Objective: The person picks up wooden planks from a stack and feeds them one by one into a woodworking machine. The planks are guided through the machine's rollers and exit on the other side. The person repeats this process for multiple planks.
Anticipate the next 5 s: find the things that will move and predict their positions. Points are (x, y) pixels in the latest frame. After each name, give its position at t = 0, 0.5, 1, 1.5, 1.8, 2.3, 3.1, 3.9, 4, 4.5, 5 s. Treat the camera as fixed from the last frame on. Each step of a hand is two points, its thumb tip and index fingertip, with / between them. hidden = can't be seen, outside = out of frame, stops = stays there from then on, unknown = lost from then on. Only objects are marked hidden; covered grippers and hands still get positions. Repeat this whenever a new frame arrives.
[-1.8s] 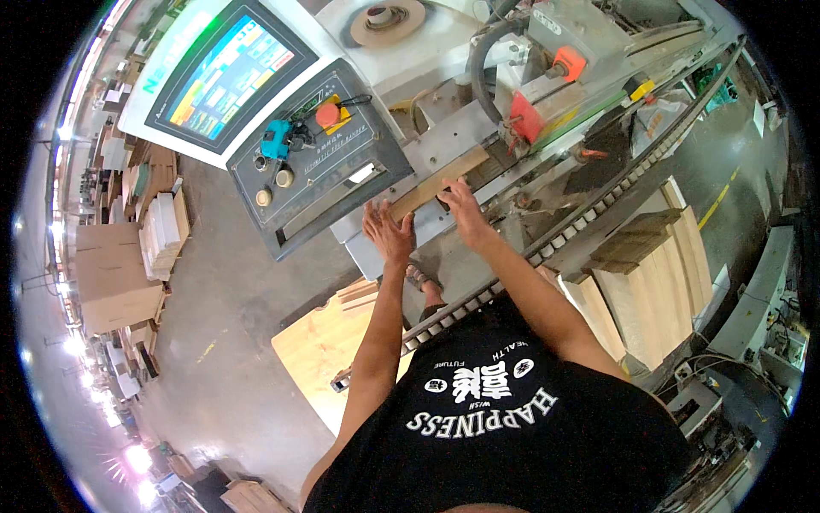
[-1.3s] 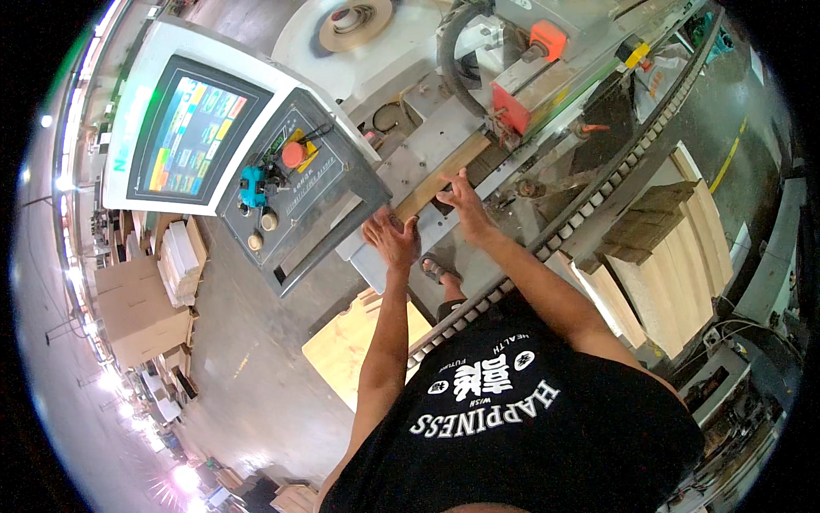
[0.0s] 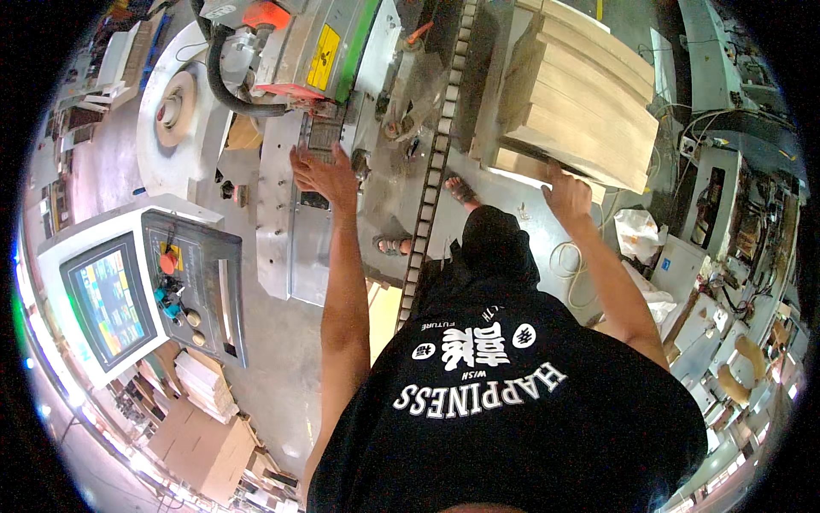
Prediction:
narrow wooden plank: (551, 162) (460, 183) (320, 173) (304, 185) (307, 159) (316, 128) hidden hidden hidden hidden hidden
narrow wooden plank: hidden hidden hidden hidden hidden hidden (543, 156) (310, 200) (305, 200) (308, 178) (314, 141)
left hand: (336, 146)/(300, 145) (454, 201)/(443, 175) (326, 208)/(302, 206) (312, 231)/(293, 225) (315, 211)/(305, 197) (320, 156)/(306, 144) (403, 177)/(377, 161) (316, 237)/(297, 238) (312, 240)/(293, 242) (315, 231)/(302, 223) (319, 180)/(309, 168)
right hand: (544, 184)/(552, 162) (464, 191)/(455, 170) (341, 200)/(334, 180) (303, 213)/(298, 190) (301, 192)/(300, 173) (333, 177)/(332, 158) (542, 175)/(547, 158) (330, 201)/(336, 179) (314, 209)/(321, 184) (304, 204)/(309, 178) (327, 176)/(330, 148)

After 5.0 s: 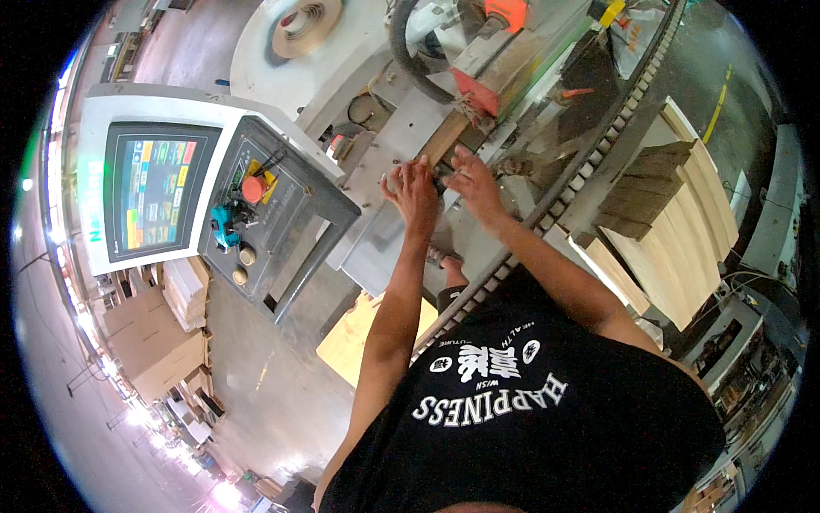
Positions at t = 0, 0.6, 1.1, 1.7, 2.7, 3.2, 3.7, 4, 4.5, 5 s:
narrow wooden plank: hidden (604, 258) (598, 256) (425, 199) (415, 176) (443, 140) hidden hidden hidden hidden
narrow wooden plank: hidden hidden hidden hidden hidden hidden (600, 259) (617, 259) (532, 240) (425, 200)
left hand: (427, 176)/(424, 160) (441, 165)/(425, 154) (496, 257)/(489, 235) (415, 239)/(394, 228) (404, 215)/(367, 210) (436, 162)/(404, 146) (442, 177)/(412, 165) (468, 219)/(441, 202) (502, 255)/(488, 222) (414, 243)/(390, 233)
right hand: (444, 180)/(456, 154) (584, 275)/(601, 258) (598, 275)/(614, 256) (456, 238)/(453, 203) (418, 193)/(419, 174) (452, 181)/(458, 163) (583, 282)/(595, 259) (609, 270)/(615, 252) (519, 250)/(509, 228) (470, 258)/(456, 236)

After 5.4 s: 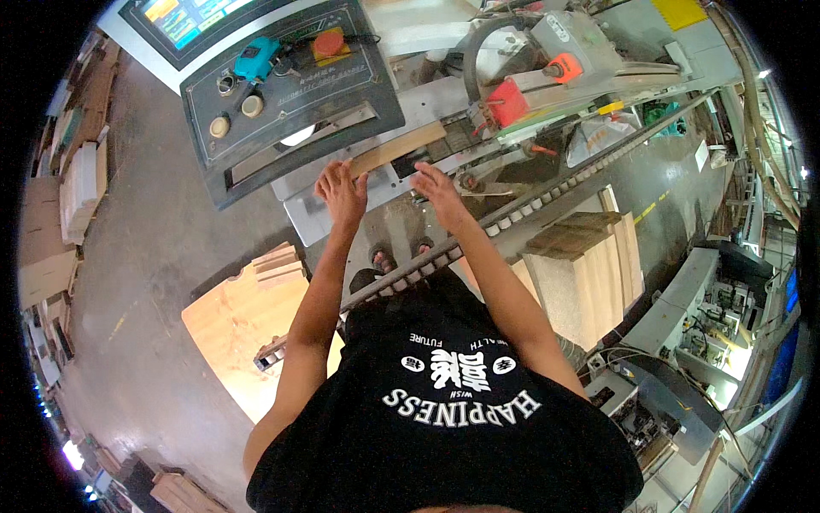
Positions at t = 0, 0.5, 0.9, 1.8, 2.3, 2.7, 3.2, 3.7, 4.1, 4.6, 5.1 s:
narrow wooden plank: (395, 149) (405, 149) (430, 134) hidden hidden hidden hidden hidden hidden hidden hidden
narrow wooden plank: hidden hidden hidden (530, 287) (520, 271) (443, 192) (409, 147) (420, 143) (432, 137) (453, 127) hidden
left hand: (364, 177)/(351, 161) (354, 187)/(365, 168) (385, 172)/(401, 146) (416, 163)/(412, 149) (475, 247)/(486, 228) (411, 209)/(412, 188) (366, 182)/(352, 158) (374, 178)/(359, 157) (404, 162)/(394, 131) (444, 138)/(436, 115) (421, 207)/(417, 188)
right hand: (412, 178)/(416, 166) (411, 152)/(409, 146) (442, 141)/(441, 135) (517, 307)/(538, 289) (519, 288)/(531, 271) (435, 206)/(439, 183) (394, 164)/(400, 157) (418, 156)/(413, 152) (452, 140)/(449, 136) (475, 262)/(484, 250) (519, 308)/(533, 295)

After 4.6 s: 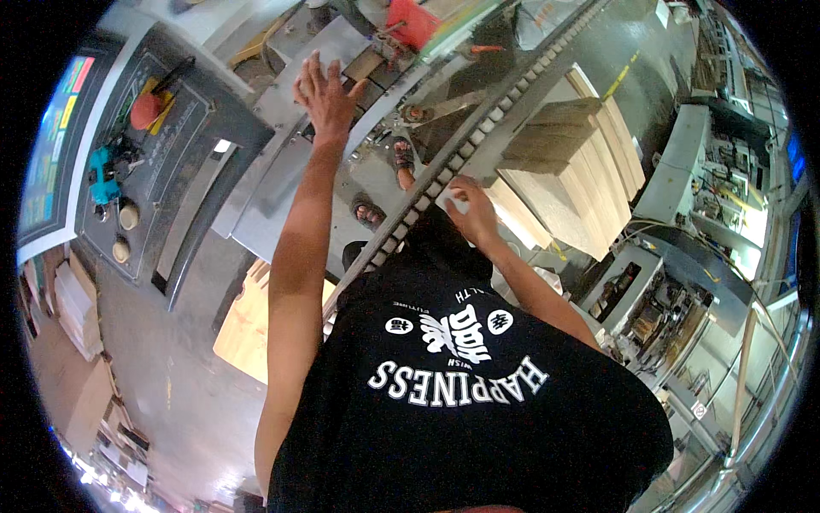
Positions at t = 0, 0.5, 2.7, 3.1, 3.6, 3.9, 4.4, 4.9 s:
narrow wooden plank: hidden (515, 198) (334, 98) (358, 73) hidden hidden hidden hidden
narrow wooden plank: hidden hidden hidden hidden (515, 200) (499, 194) (478, 198) (325, 140)
left hand: (358, 83)/(336, 64) (364, 170)/(349, 153) (311, 145)/(285, 124) (355, 86)/(322, 67) (337, 179)/(317, 165) (408, 199)/(399, 170) (439, 218)/(435, 179) (311, 185)/(289, 171)
right hand: (446, 202)/(453, 185) (516, 223)/(527, 205) (360, 88)/(348, 88) (405, 160)/(409, 155) (506, 210)/(519, 200) (505, 208)/(508, 197) (476, 210)/(473, 185) (350, 157)/(354, 138)

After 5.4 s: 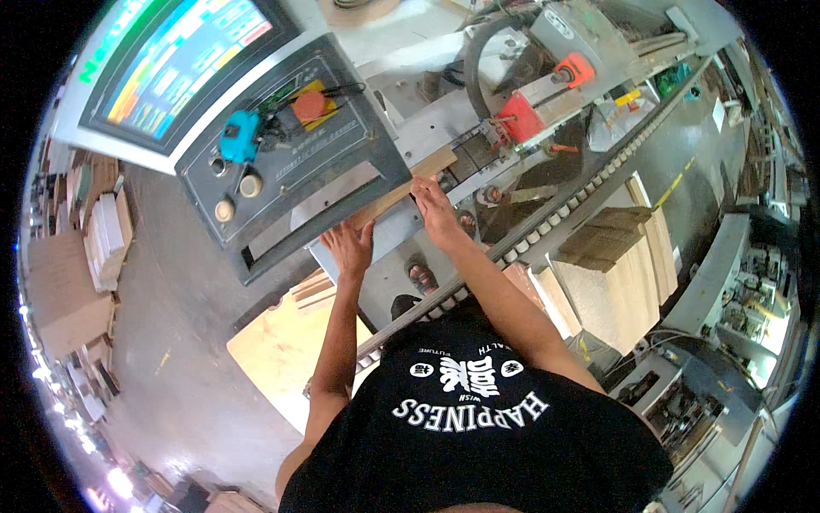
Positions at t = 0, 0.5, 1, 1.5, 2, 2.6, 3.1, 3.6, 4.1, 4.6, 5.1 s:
narrow wooden plank: (404, 187) (435, 163) (458, 148) hidden hidden hidden hidden hidden hidden hidden hidden
narrow wooden plank: hidden hidden hidden (554, 293) (544, 276) (439, 215) (399, 193) (424, 172) (450, 161) (472, 141) hidden
left hand: (374, 224)/(347, 210) (393, 208)/(366, 186) (449, 163)/(428, 138) (447, 192)/(428, 168) (514, 283)/(528, 259) (403, 242)/(392, 221) (366, 229)/(358, 218) (377, 227)/(373, 218) (429, 185)/(422, 182) (439, 174)/(427, 159) (401, 244)/(389, 233)
right hand: (415, 187)/(412, 178) (452, 165)/(445, 162) (467, 214)/(475, 196) (540, 300)/(557, 286) (542, 288)/(546, 271) (478, 238)/(489, 217) (418, 192)/(421, 180) (433, 182)/(432, 170) (468, 172)/(471, 152) (528, 286)/(540, 274) (552, 298)/(565, 287)

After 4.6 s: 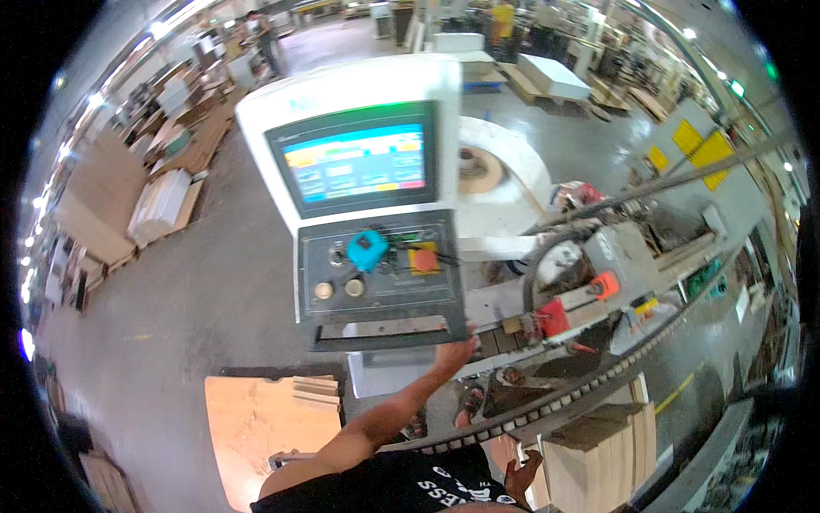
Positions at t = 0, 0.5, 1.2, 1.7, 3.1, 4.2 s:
narrow wooden plank: hidden (538, 467) (526, 455) (473, 384) (480, 334) hidden
left hand: (477, 344)/(472, 328) (424, 386)/(419, 373) (494, 454)/(515, 428) (442, 395)/(440, 376) (435, 355)/(421, 327) (442, 389)/(443, 374)
right hand: (514, 457)/(528, 450) (531, 476)/(546, 469) (521, 471)/(535, 453) (475, 405)/(487, 388) (495, 343)/(497, 333) (518, 479)/(539, 466)

